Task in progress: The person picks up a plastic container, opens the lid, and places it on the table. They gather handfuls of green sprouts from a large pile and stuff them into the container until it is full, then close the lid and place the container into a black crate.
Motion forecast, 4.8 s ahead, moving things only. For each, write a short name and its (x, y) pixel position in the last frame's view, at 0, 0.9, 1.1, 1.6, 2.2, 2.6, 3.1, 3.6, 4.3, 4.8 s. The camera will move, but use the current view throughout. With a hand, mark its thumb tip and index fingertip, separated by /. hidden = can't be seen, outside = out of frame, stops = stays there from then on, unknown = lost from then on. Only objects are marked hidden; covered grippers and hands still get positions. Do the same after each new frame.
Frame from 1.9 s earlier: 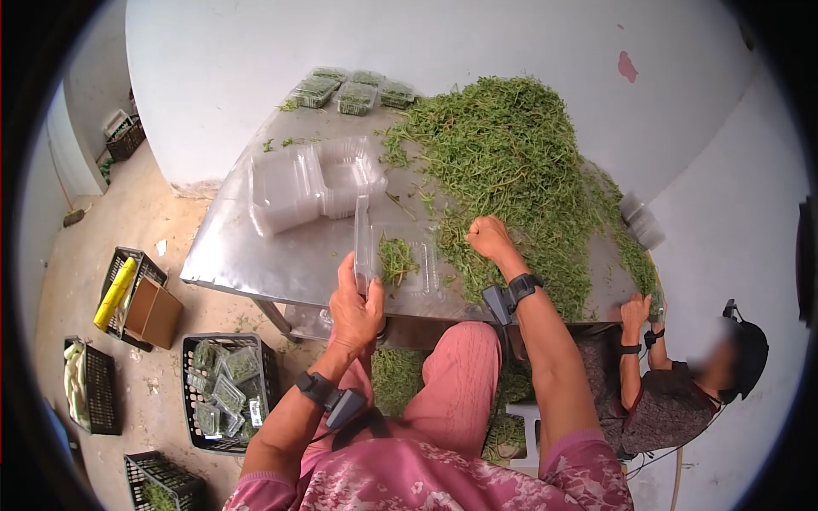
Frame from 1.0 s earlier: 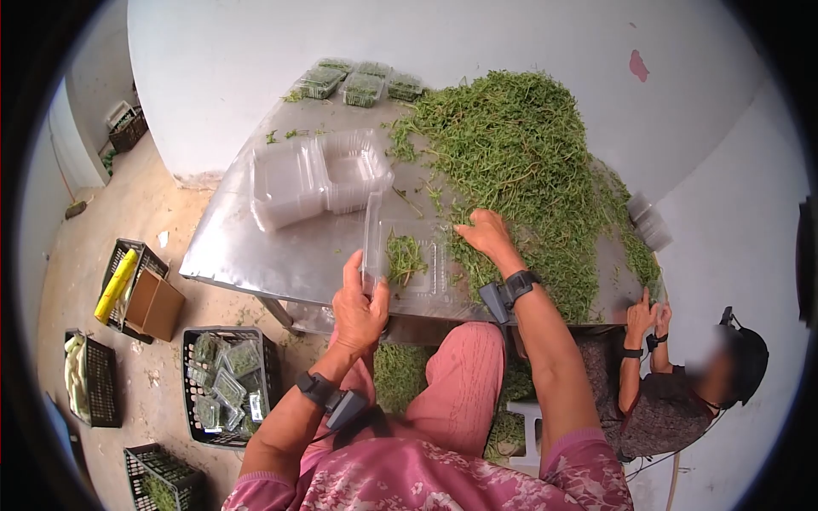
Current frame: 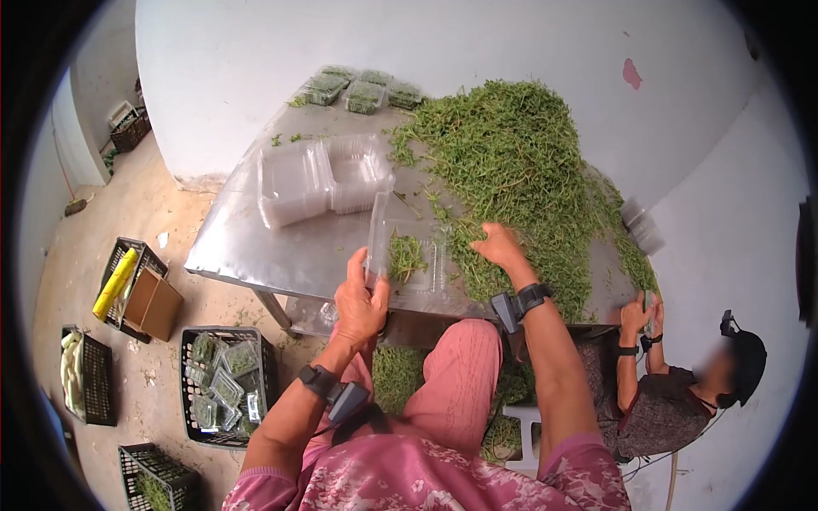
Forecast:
small handful of green sprouts: (470, 238) (461, 228) (451, 230) (439, 244) (444, 251) (444, 254) (446, 256) (446, 257) (498, 254) (475, 230)
left hand: (381, 277)/(364, 248) (383, 279)/(364, 251) (382, 277)/(364, 251) (381, 278)/(365, 254) (389, 280)/(377, 266) stops
right hand: (472, 244)/(483, 226) (453, 239)/(461, 238) (443, 242)/(451, 239) (432, 255)/(440, 254) (431, 262)/(441, 261) (434, 263)/(440, 258) (435, 261)/(441, 257) (434, 262)/(439, 257) (490, 254)/(487, 258) (462, 233)/(461, 226)

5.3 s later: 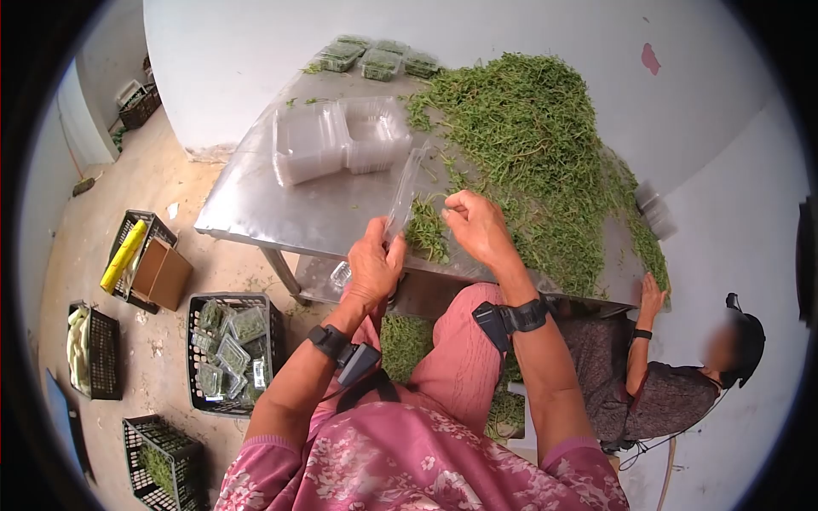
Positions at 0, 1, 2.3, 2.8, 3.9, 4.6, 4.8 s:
small handful of green sprouts: (441, 213) (426, 220) stops
right hand: (444, 214)/(449, 203) (435, 232)/(437, 227) (422, 244)/(422, 243) stops

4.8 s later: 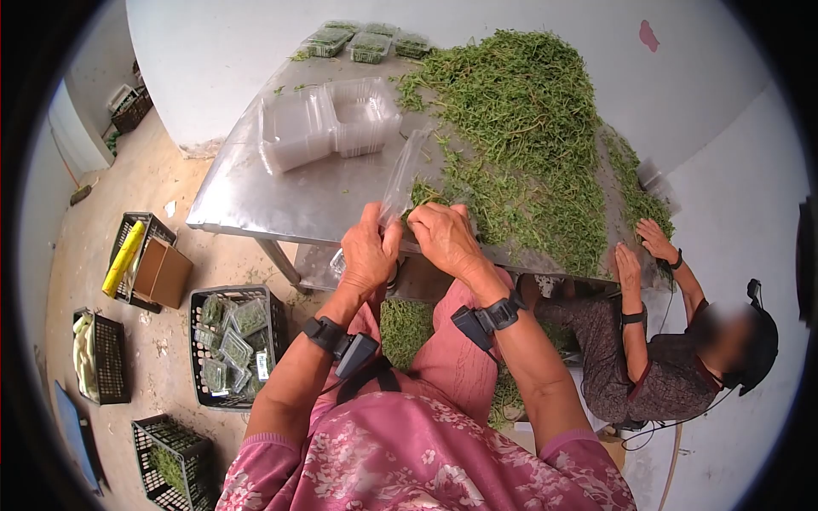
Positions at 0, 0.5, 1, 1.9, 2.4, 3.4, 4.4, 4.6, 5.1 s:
small handful of green sprouts: (420, 200) (421, 199) hidden hidden hidden (424, 199) (433, 213) (431, 212) (425, 211)
left hand: (395, 217)/(384, 212) (393, 220)/(385, 210) (391, 229)/(384, 213) (391, 235)/(383, 213) (399, 223)/(385, 213) (401, 209)/(392, 212) stops

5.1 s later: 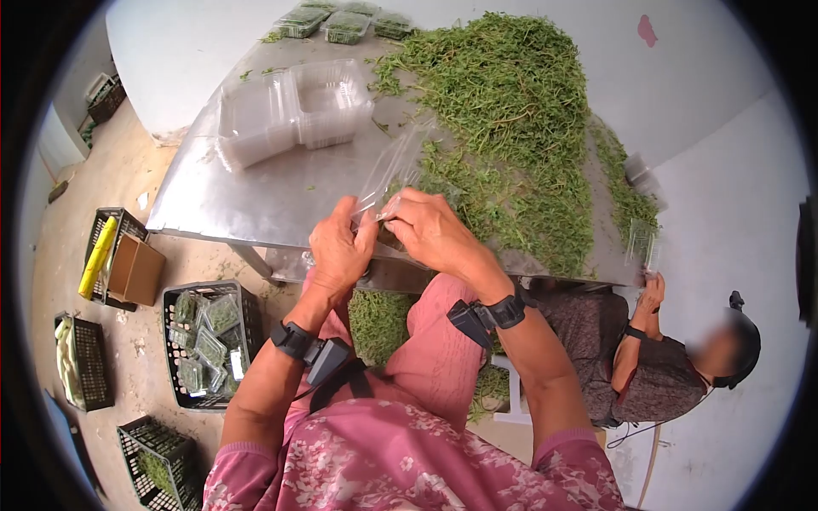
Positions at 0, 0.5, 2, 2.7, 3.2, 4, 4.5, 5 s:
clear plastic clamshell container: (405, 187) (405, 192) (414, 193) (404, 202) (401, 208) (409, 199) (413, 196) (416, 193)
large clump of green sprouts: hidden hidden (524, 102) (524, 102) (519, 113) (526, 154) (531, 182) (516, 181)
left hand: (367, 215)/(360, 213) (367, 216)/(356, 207) (370, 218)/(359, 206) (365, 238)/(357, 209) (370, 234)/(356, 214) (368, 223)/(360, 204) stops
right hand: (396, 224)/(391, 218) (521, 196)/(510, 176) (503, 188)/(503, 180) (504, 124)/(544, 95) (504, 122)/(534, 94) (529, 170)/(547, 147) (532, 203)/(548, 174) (525, 191)/(535, 168)

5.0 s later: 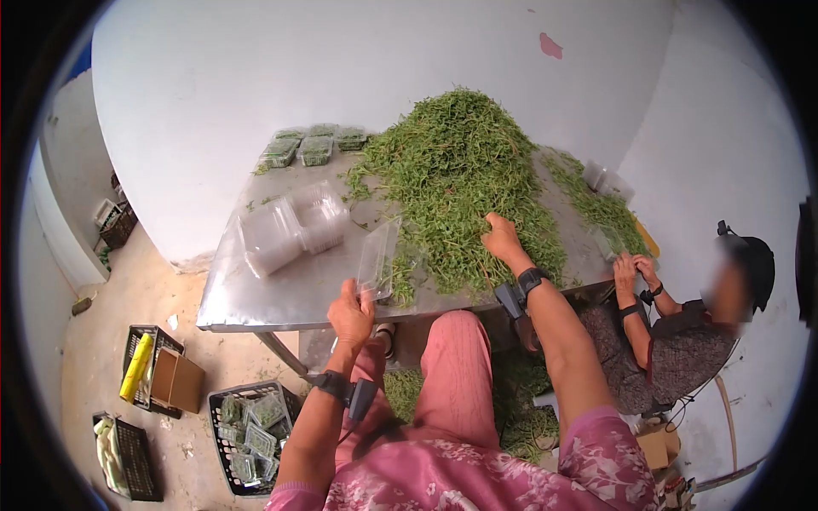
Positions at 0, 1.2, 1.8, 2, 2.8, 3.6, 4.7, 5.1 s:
few long-stemmed green sprouts: hidden hidden hidden hidden (482, 266) (397, 247) (388, 270) (390, 270)
right hand: (482, 237)/(485, 216) (477, 250)/(485, 246) (478, 276)/(481, 274) (487, 254)/(492, 255) (479, 266)/(483, 266) (399, 257)/(407, 262) (400, 261)/(397, 255) (406, 262)/(398, 259)

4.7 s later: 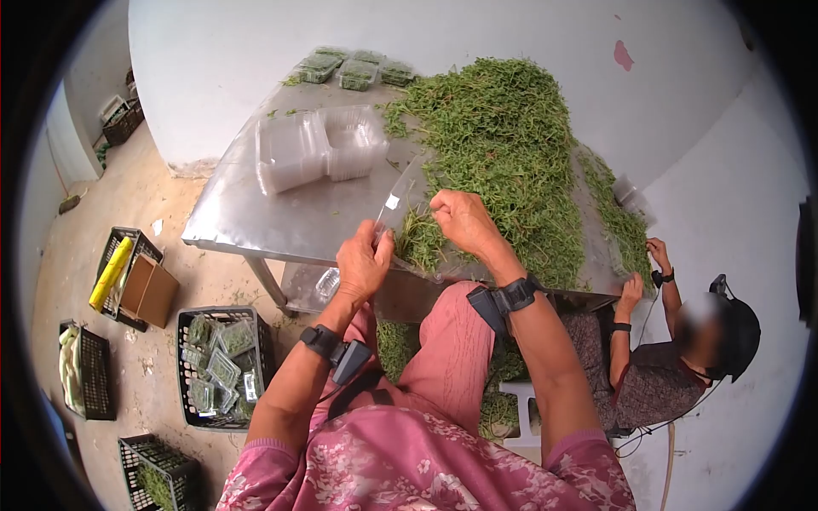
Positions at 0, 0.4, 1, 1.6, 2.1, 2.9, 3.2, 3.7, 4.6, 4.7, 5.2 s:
clear plastic clamshell container: (415, 224) (416, 223) (416, 224) (415, 226) (415, 226) (419, 225) (416, 213) (411, 203) (405, 208) (405, 207) (407, 214)
few long-stemmed green sprouts: (421, 220) (421, 221) (448, 232) (466, 221) (438, 228) (435, 239) (421, 223) (423, 221) (425, 219) (424, 218) (419, 222)
left hand: (388, 233)/(376, 235) (388, 235)/(379, 232) (387, 235)/(379, 229) (386, 235)/(379, 230) (386, 237)/(378, 230) (389, 233)/(383, 231) (388, 232)/(382, 236) (386, 230)/(383, 230) (398, 232)/(394, 238) (398, 232)/(396, 238) (394, 234)/(388, 238)
right hand: (437, 214)/(435, 206) (441, 216)/(433, 211) (466, 233)/(468, 227) (477, 214)/(478, 210) (449, 224)/(445, 221) (451, 248)/(449, 241) (433, 257)/(428, 253) (423, 234)/(421, 228) (413, 240)/(410, 241) (414, 244)/(412, 241) (420, 233)/(416, 232)

